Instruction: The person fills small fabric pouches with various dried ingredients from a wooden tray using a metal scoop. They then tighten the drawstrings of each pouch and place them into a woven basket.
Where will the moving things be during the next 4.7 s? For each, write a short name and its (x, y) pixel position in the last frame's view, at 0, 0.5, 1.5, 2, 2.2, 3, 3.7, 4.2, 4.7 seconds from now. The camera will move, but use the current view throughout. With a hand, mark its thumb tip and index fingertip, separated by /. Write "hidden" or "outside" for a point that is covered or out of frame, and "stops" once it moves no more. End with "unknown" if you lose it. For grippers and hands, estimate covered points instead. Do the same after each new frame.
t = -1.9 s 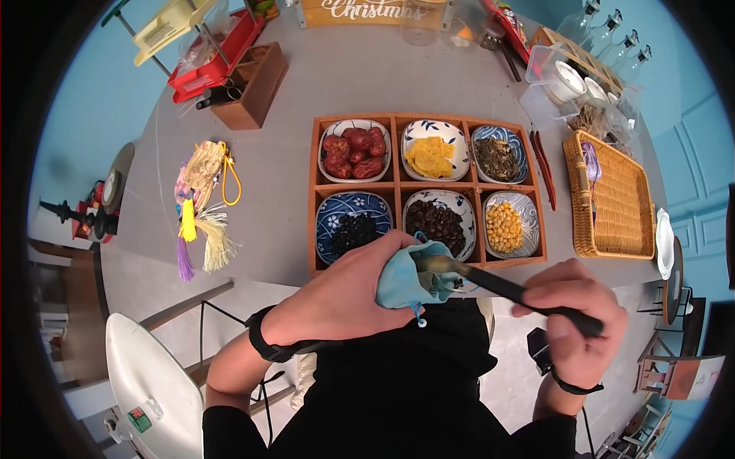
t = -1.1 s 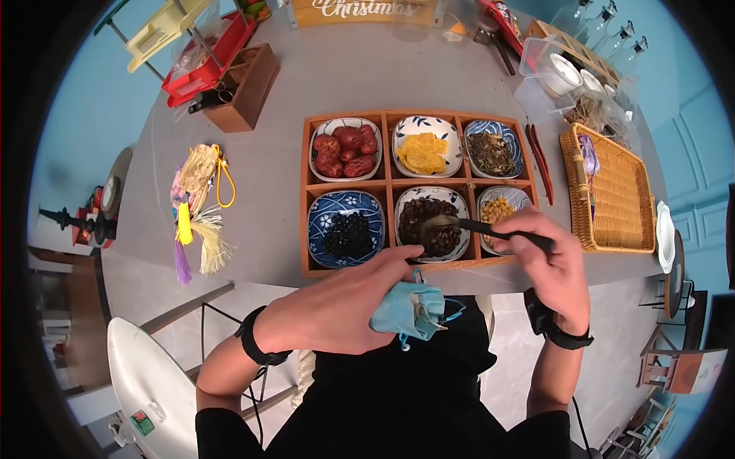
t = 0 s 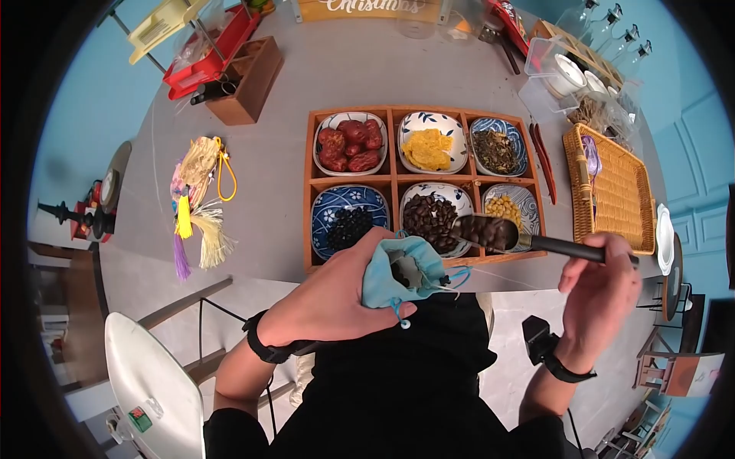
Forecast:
teal drawstring pouch: (402, 273) (391, 314) (416, 300) (403, 277) (408, 275) (392, 288) (425, 279) (425, 281) (453, 302)
metal scoop with black handle: (540, 243) (517, 233) (478, 239) (534, 236) (508, 283) (556, 226) (550, 224) stops
left hand: (411, 319)/(405, 255) (387, 341)/(403, 282) (389, 326)/(411, 275) (409, 318)/(403, 256) (419, 313)/(416, 245) (412, 322)/(399, 243) (430, 308)/(411, 238) (382, 258)/(410, 239) (451, 250)/(456, 259)
right hand: (618, 242)/(587, 240) (565, 247)/(550, 233) (517, 236)/(498, 234) (605, 244)/(577, 240) (574, 294)/(554, 287) (570, 255)/(568, 243) (441, 303)/(446, 287) (471, 281)/(461, 258) (502, 266)/(494, 219)

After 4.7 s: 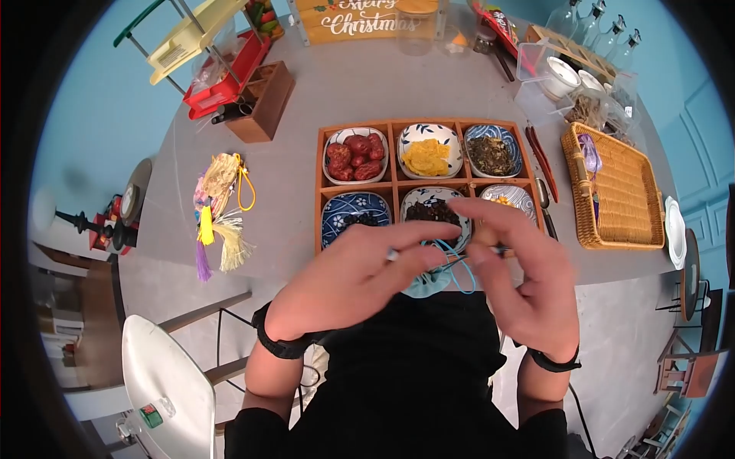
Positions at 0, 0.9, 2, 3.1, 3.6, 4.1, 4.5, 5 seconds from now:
teal drawstring pouch: (430, 275) (472, 300) (606, 167) stops
gold pouch with yellow cord and tassel: (222, 180) (222, 180) (222, 180) (222, 180) (222, 180) (219, 174) (225, 211) (363, 302)
left hand: (429, 233)/(440, 245) (477, 250)/(465, 264) (311, 244)/(304, 216) (306, 224)/(309, 195) (263, 207)/(258, 192) (213, 180)/(209, 178) (189, 235)/(191, 235) (319, 314)/(321, 307)
right hand: (480, 247)/(464, 203) (461, 299)/(471, 270) (601, 147)/(612, 151) (532, 254)/(530, 247) (538, 253)/(537, 242) (540, 266)/(541, 251) (532, 278)/(522, 265) (366, 327)/(362, 308)

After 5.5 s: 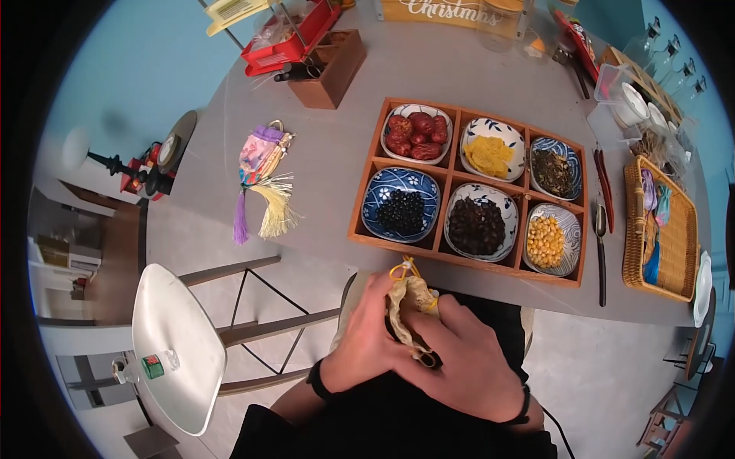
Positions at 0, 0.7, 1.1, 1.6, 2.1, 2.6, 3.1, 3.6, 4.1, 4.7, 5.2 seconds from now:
metal scoop with black handle: (601, 252) (601, 252) (601, 252) (612, 268) (627, 264) (594, 251) (590, 257) (634, 284) (622, 245) (592, 260) (591, 259)
gold pouch with yellow cord and tassel: (411, 312) (423, 337) (426, 319) (488, 326) (535, 313) (544, 309) (516, 300) (528, 282) (512, 312) (537, 316) (523, 307)
left hand: (426, 338)/(400, 268) (418, 363)/(436, 310) (421, 343)/(435, 291) (468, 342)/(499, 296) (504, 322)/(528, 284) (517, 312)/(533, 277) (500, 326)/(523, 271) (533, 315)/(535, 253) (500, 336)/(528, 287) (504, 311)/(525, 283) (506, 327)/(529, 279)
right hand: (401, 355)/(410, 314) (467, 368)/(452, 350) (614, 272)/(624, 261) (626, 296)/(627, 295) (661, 295)/(663, 279) (623, 259)/(619, 250) (626, 261)/(616, 257) (686, 297)/(680, 284) (651, 270)/(652, 255) (621, 259)/(612, 256) (628, 269)/(617, 263)

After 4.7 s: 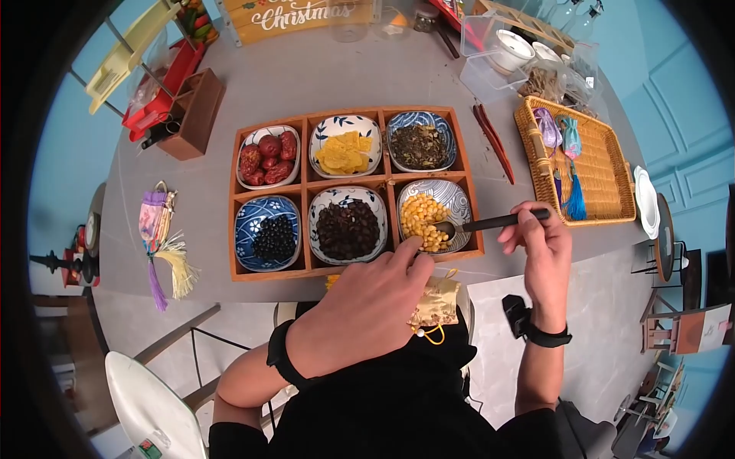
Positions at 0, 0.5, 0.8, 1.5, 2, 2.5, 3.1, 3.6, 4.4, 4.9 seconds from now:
metal scoop with black handle: (489, 223) (490, 221) (534, 227) (492, 193) (490, 211) (482, 223) (507, 258) (499, 232) (491, 223) (486, 224)
gold pouch with yellow cord and tassel: (436, 303) (413, 300) (402, 277) (418, 300) (427, 294) (426, 291) (411, 276) (414, 302) (437, 307) (421, 309)
left hand: (398, 307)/(410, 274) (404, 323)/(409, 270) (413, 303)/(400, 252) (404, 316)/(412, 270) (403, 303)/(411, 265) (411, 306)/(415, 259) (421, 305)/(405, 247) (410, 328)/(422, 273) (404, 312)/(416, 280) (404, 322)/(417, 277)
right hand: (522, 212)/(512, 211) (537, 218)/(522, 216) (597, 227)/(582, 218) (537, 209)/(528, 194) (530, 214)/(519, 204) (522, 212)/(509, 215) (586, 272)/(573, 252) (539, 233)/(532, 221) (530, 220)/(519, 214) (535, 216)/(520, 217)

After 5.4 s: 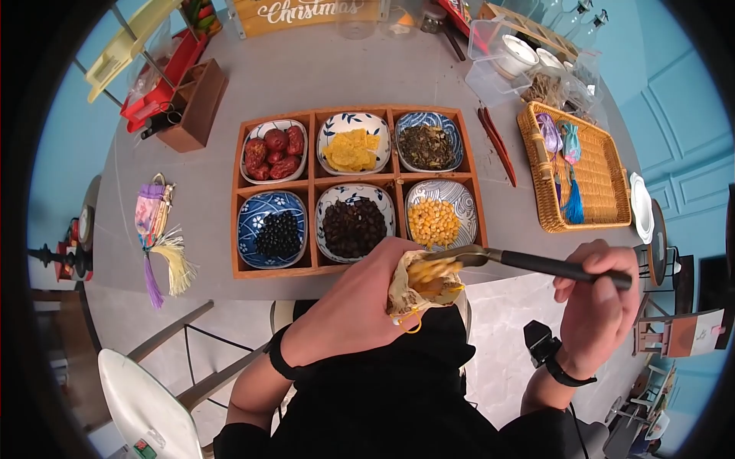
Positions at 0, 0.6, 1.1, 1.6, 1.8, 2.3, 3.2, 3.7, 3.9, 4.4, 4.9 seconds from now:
metal scoop with black handle: (528, 262) (492, 199) (480, 225) (534, 216) (528, 253) (518, 209) (492, 209) stops
gold pouch with yellow cord and tassel: (423, 283) (440, 301) (443, 298) (416, 287) (420, 281) (371, 259) (395, 296) (388, 299) (388, 290) (369, 274) (390, 302)
left hand: (420, 310)/(421, 257) (416, 318)/(426, 273) (413, 305)/(427, 271) (416, 314)/(415, 258) (420, 308)/(420, 253) (394, 295)/(396, 236) (404, 327)/(404, 277) (372, 292)/(393, 280) (334, 257)/(382, 252) (242, 257)/(290, 259) (378, 254)/(397, 275)
right hand: (609, 278)/(591, 261) (538, 207)/(526, 195) (527, 213)/(514, 215) (603, 212)/(585, 210) (616, 247)/(594, 240) (554, 241)/(542, 229) (423, 314)/(429, 287) (433, 298)/(428, 289) (441, 288)/(432, 268) (495, 279)/(500, 238) (437, 278)/(448, 222)

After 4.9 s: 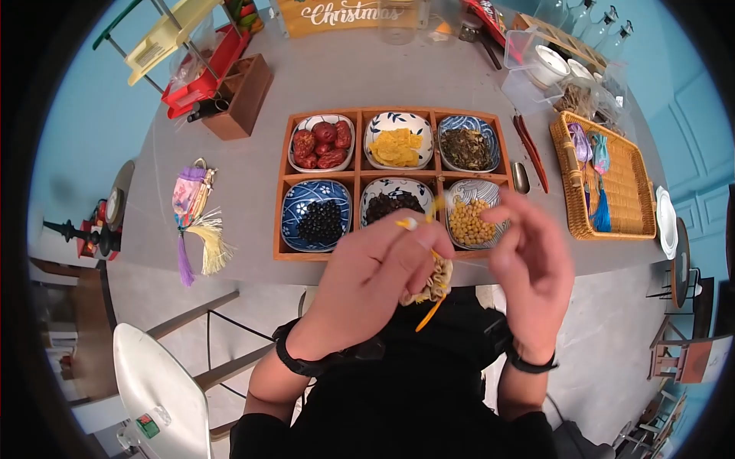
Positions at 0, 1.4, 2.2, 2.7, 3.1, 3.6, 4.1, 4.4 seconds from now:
gold pouch with yellow cord and tassel: (434, 279) (504, 291) (646, 207) (618, 158) stops
pink and purple pouch with purple tassel: (189, 190) (189, 190) (189, 190) (189, 190) (189, 190) (189, 183) (159, 239) (255, 311)
left hand: (427, 232)/(441, 256) (514, 261)/(509, 246) (303, 269)/(302, 236) (263, 247)/(262, 225) (196, 225)/(191, 211) (189, 197)/(186, 198) (134, 269)/(140, 260) (218, 305)/(228, 298)
right hand: (476, 262)/(489, 211) (470, 305)/(472, 263) (645, 198)/(644, 202) (610, 148)/(613, 150) (618, 222)/(616, 211) (566, 272)/(558, 256) (455, 311)/(442, 290) (286, 357)/(265, 317)

